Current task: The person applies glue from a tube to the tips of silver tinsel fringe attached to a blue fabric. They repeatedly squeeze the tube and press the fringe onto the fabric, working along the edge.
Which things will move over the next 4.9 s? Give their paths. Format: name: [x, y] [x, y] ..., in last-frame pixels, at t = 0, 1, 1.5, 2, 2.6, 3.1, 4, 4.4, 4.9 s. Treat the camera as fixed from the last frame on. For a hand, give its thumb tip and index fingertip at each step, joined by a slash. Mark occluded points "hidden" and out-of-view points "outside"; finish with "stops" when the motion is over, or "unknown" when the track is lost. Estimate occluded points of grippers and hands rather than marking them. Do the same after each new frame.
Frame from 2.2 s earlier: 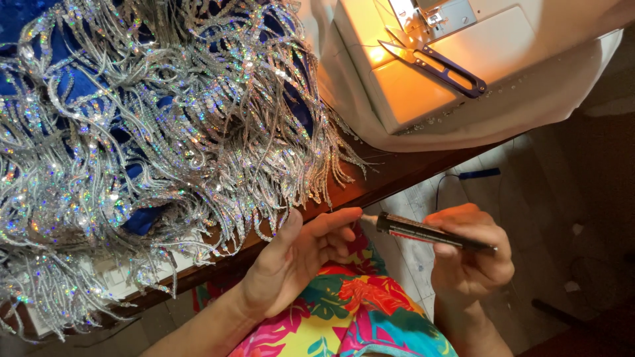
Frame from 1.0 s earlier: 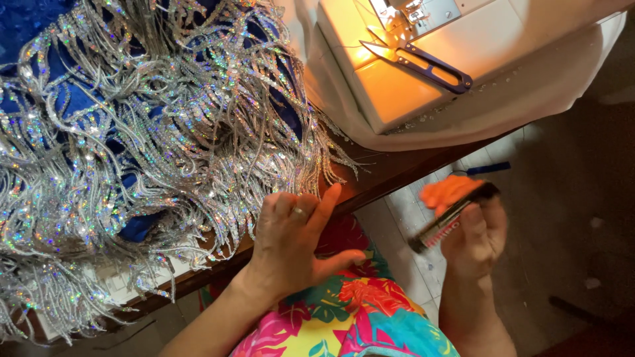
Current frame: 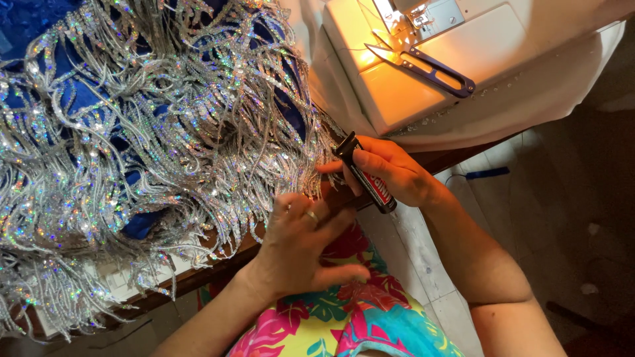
black glue tube with red label: [365, 175] [364, 174] [364, 174] [419, 189] [478, 212] [476, 196] [402, 170] stops
left hand: [370, 281]/[352, 214] [381, 270]/[367, 202] [377, 255]/[352, 180] [358, 284]/[344, 225] [380, 316]/[350, 264] [413, 243]/[375, 164] [409, 249]/[374, 170] [408, 258]/[365, 191] [413, 263]/[369, 204]
right hand: [354, 153]/[349, 175] [353, 153]/[350, 174] [352, 153]/[350, 173] [415, 162]/[408, 177] [501, 187]/[469, 204] [479, 175]/[462, 198] [385, 148]/[391, 180] [384, 149]/[386, 182] [385, 152]/[383, 185]

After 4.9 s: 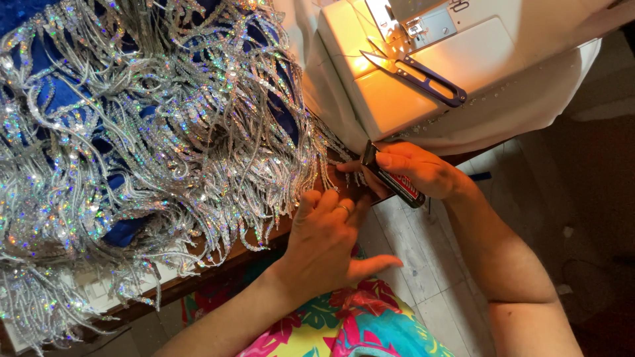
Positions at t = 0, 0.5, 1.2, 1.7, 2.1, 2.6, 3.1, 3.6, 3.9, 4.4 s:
black glue tube with red label: [394, 178] [395, 177] [393, 176] [471, 189] [471, 230] [436, 233] [406, 241] [416, 226] [399, 232] [416, 231]
left hand: [402, 267]/[359, 208] [399, 258]/[353, 209] [401, 273]/[372, 205] [390, 275]/[356, 247] [323, 207]/[377, 215] [324, 206]/[382, 217] [319, 205]/[377, 212] [322, 210]/[375, 213] [321, 201]/[383, 220] [307, 196]/[371, 208]
right hand: [377, 158]/[374, 190] [377, 157]/[349, 178] [375, 155]/[373, 185] [493, 157]/[464, 181] [495, 243]/[480, 225] [445, 245]/[443, 227] [408, 223]/[392, 223] [422, 208]/[407, 218] [398, 216]/[378, 210] [418, 216]/[403, 216]

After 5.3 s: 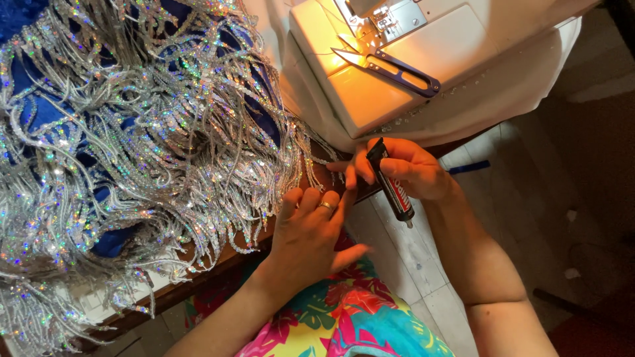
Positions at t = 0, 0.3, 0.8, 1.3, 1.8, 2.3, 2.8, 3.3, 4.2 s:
black glue tube with red label: [391, 181] [390, 181] [389, 181] [381, 184] [382, 180] [383, 180] [381, 181] [412, 188] [513, 148]
left hand: [370, 249]/[346, 195] [386, 269]/[358, 224] [373, 246]/[341, 187] [373, 248]/[345, 179] [386, 268]/[357, 210] [389, 269]/[366, 214] [367, 246]/[356, 196] [390, 325]/[359, 287] [322, 298]/[326, 261]
right hand: [384, 161]/[382, 174] [383, 163]/[374, 178] [385, 164]/[370, 180] [377, 169]/[364, 182] [374, 164]/[365, 179] [372, 163]/[365, 180] [370, 162]/[363, 179] [404, 167]/[400, 182] [502, 157]/[495, 130]

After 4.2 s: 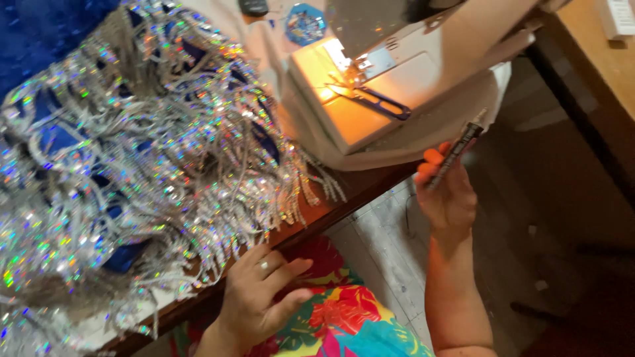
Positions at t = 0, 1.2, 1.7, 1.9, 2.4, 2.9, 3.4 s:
black glue tube with red label: [455, 155] [376, 115] stops
left hand: [310, 295]/[310, 264] [145, 273]/[234, 254] [343, 314]/[362, 286] [343, 336]/[366, 258] [325, 335]/[340, 202] [374, 331]/[364, 212] [376, 332]/[368, 207]

